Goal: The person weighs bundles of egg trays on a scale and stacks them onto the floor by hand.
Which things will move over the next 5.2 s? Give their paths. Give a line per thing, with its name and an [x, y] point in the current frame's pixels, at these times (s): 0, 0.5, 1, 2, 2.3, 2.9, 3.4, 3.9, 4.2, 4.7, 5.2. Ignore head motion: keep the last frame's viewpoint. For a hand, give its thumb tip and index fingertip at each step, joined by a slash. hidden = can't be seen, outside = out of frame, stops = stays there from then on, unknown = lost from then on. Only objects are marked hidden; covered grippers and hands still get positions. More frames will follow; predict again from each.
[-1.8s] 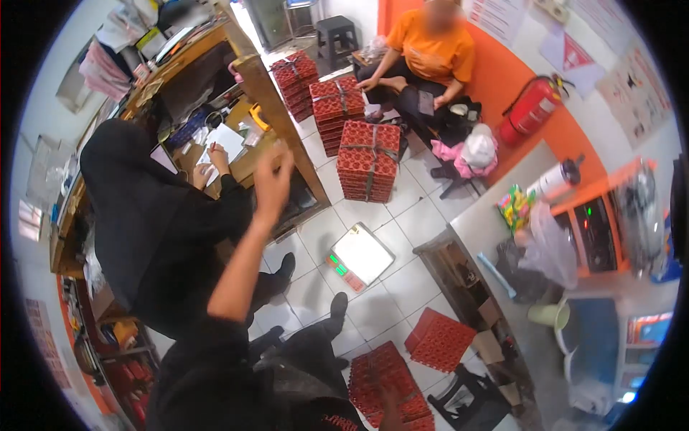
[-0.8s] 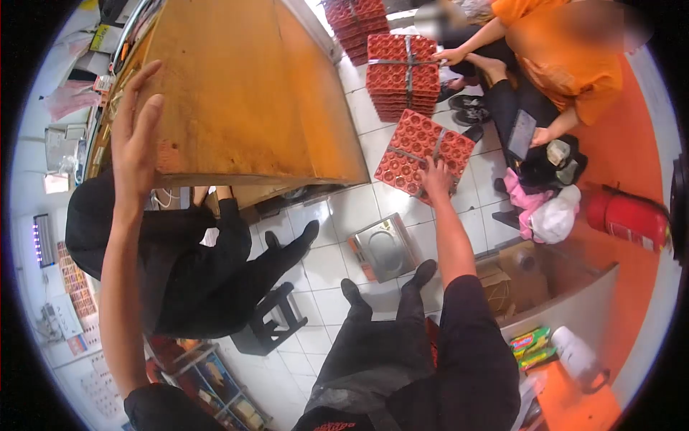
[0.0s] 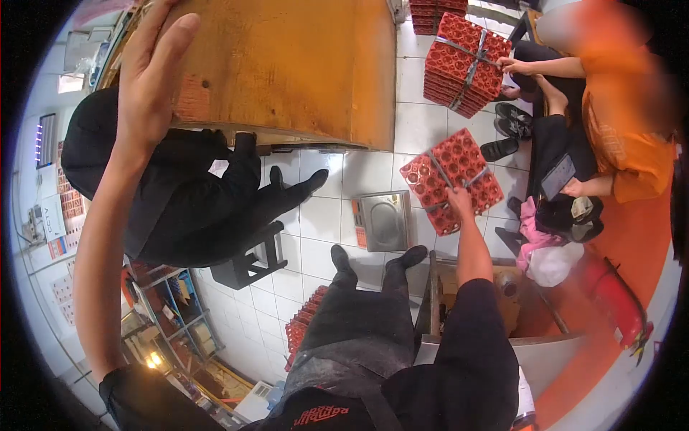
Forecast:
tied bundle of red egg trays: [452, 181] [449, 212] [447, 221] [393, 242] [399, 245] [401, 248] [403, 255] [404, 254] [395, 258] [379, 253] [372, 245]
left hand: [191, 14]/outside [175, 21]/outside [141, 31]/outside [159, 31]/outside [178, 12]/outside outside [123, 36]/[153, 10] [145, 20]/outside [130, 39]/[174, 11] [256, 239]/[249, 223] [316, 312]/[314, 307]
right hand: [448, 186]/[453, 193] [437, 219]/[442, 227] [436, 230]/[443, 238] [376, 257]/[380, 259] [361, 259]/[365, 261] [356, 261]/[359, 263] [353, 256]/[355, 259] [356, 263]/[357, 267] [359, 268]/[361, 272] [351, 264]/[352, 268] [353, 262]/[357, 270]

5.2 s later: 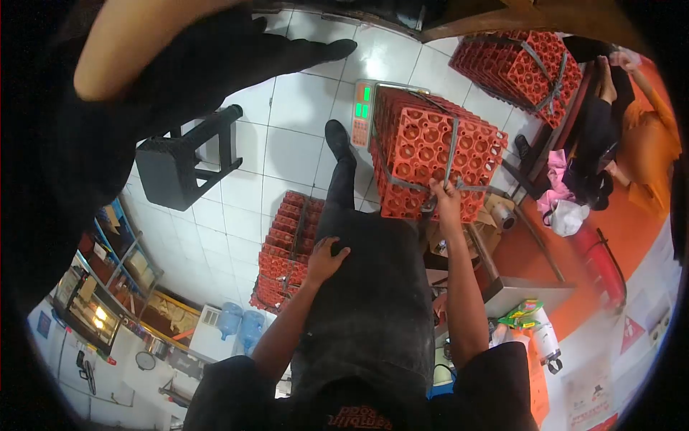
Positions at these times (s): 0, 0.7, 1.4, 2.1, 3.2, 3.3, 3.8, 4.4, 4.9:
tied bundle of red egg trays: [439, 156] [427, 153] [430, 152] [420, 156] [417, 143] [416, 146] stops
left hand: [345, 250]/[335, 240] [355, 252]/[345, 241] [354, 250]/[343, 234] [372, 243]/[362, 229] [362, 212]/[351, 197] [356, 217]/[345, 201] [335, 261]/[320, 250] [326, 238]/[323, 234] [303, 190]/[301, 185]
right hand: [434, 180]/[439, 193] [446, 178]/[442, 190] [438, 181]/[432, 180] [417, 183]/[413, 190] [415, 208]/[429, 194] [412, 213]/[433, 198] [412, 256]/[421, 246] [394, 259]/[403, 253] [395, 230]/[395, 226]

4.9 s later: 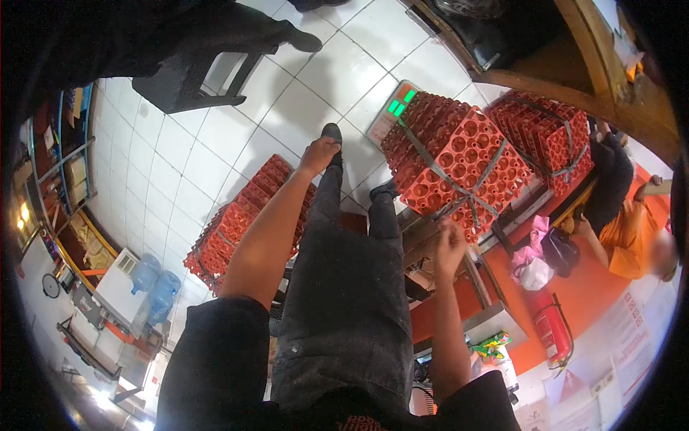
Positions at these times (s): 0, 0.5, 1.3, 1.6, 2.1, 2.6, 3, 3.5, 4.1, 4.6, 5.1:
tied bundle of red egg trays: [456, 162] [456, 162] [458, 168] [454, 165] [488, 169] [452, 117] [504, 176] [491, 174] [449, 167] [407, 164] [375, 212]
left hand: [340, 147]/[332, 143] [318, 209]/[315, 210] [606, 105]/[613, 86] [603, 80]/[624, 77] [609, 83]/[623, 74] [607, 81]/[623, 73] [605, 81]/[620, 69] [610, 82]/[626, 71] [602, 74]/[615, 59] [606, 83]/[625, 75] [612, 86]/[629, 76]
right hand: [443, 223]/[439, 220] [404, 261]/[403, 261] [463, 198]/[475, 188] [463, 197]/[469, 188] [470, 201]/[480, 189] [493, 192]/[492, 182] [484, 200]/[485, 188] [476, 193]/[479, 189] [461, 188]/[461, 197] [438, 195]/[429, 198] [376, 247]/[375, 245]

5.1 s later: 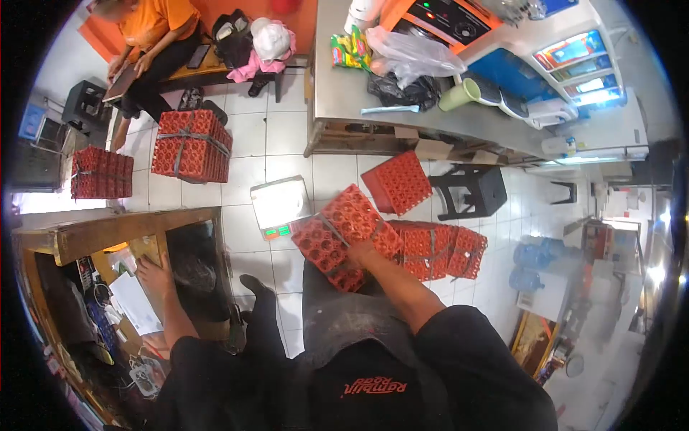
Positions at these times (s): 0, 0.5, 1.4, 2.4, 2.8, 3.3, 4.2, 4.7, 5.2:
tied bundle of red egg trays: [344, 235] [360, 208] [375, 198] [368, 178] [371, 175] [370, 171] [356, 180] [359, 179] [371, 173]
untied stack of red egg trays: [397, 182] [397, 182] [397, 182] [397, 182] [397, 182] [397, 182] [394, 185] [391, 201] [401, 190]
left hand: [160, 253]/[140, 256] [290, 245]/[267, 241] [363, 225]/[351, 222] [352, 206]/[345, 203] [351, 201]/[347, 198] [351, 203]/[349, 199] [344, 197]/[338, 197] [346, 199]/[344, 192] [355, 197]/[353, 186]
right hand: [350, 266]/[353, 257] [362, 232]/[365, 223] [373, 212]/[380, 209] [364, 192]/[367, 192] [364, 187]/[368, 187] [367, 182]/[368, 180] [421, 168]/[422, 170] [422, 186]/[423, 189] [430, 174]/[434, 173]

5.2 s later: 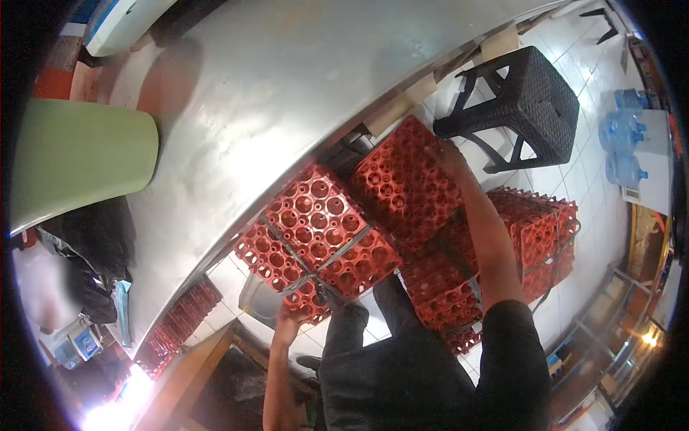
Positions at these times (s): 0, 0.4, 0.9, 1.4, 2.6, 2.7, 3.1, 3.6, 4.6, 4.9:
tied bundle of red egg trays: [317, 241] [343, 213] [347, 210] [381, 172] [309, 220] [309, 219] [303, 231] [337, 228] [348, 253] [345, 255]
untied stack of red egg trays: [407, 183] [430, 161] [433, 155] hidden [410, 163] stops
left hand: [307, 312]/[299, 289] [325, 288]/[318, 266] [328, 282]/[319, 263] [325, 326]/[302, 315] [368, 409]/[360, 401] [368, 409]/[360, 401] [353, 405]/[350, 395] [288, 340]/[274, 336] [295, 322]/[297, 320] [316, 319]/[316, 312]
right hand: [427, 149]/[435, 137] [446, 136]/[451, 126] [450, 156]/[458, 140] [375, 210]/[376, 185] [297, 304]/[311, 279] [294, 307]/[307, 282] [288, 304]/[303, 272] [319, 299]/[332, 270] [345, 296]/[357, 267] [341, 294]/[351, 266]

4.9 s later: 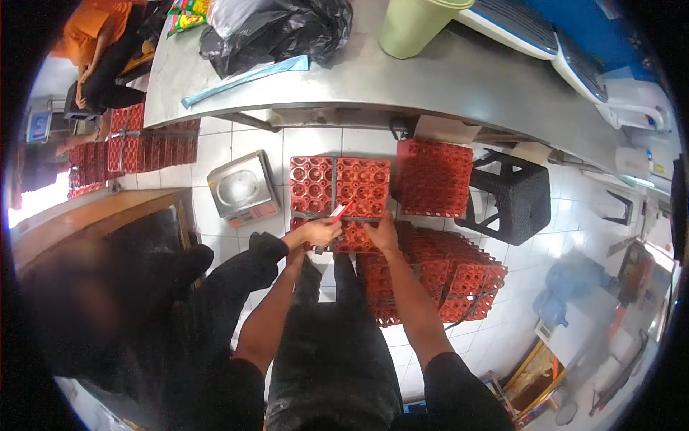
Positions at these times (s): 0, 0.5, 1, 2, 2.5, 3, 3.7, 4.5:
tied bundle of red egg trays: [339, 200] [359, 185] [369, 176] [361, 145] [361, 145] [361, 145] hidden hidden
tied bundle of red egg trays: [149, 142] [149, 142] [149, 142] [149, 142] [145, 136] [156, 135] [156, 137] [166, 126]
left hand: [324, 230]/[327, 225] [350, 214]/[346, 213] [320, 241]/[315, 229] unknown
right hand: [364, 223]/[381, 210] [378, 204]/[396, 193] [382, 200]/[404, 187] [173, 192]/[181, 192] [103, 154]/[102, 146] [114, 143]/[115, 141] [115, 142]/[116, 139] [119, 147]/[125, 136]

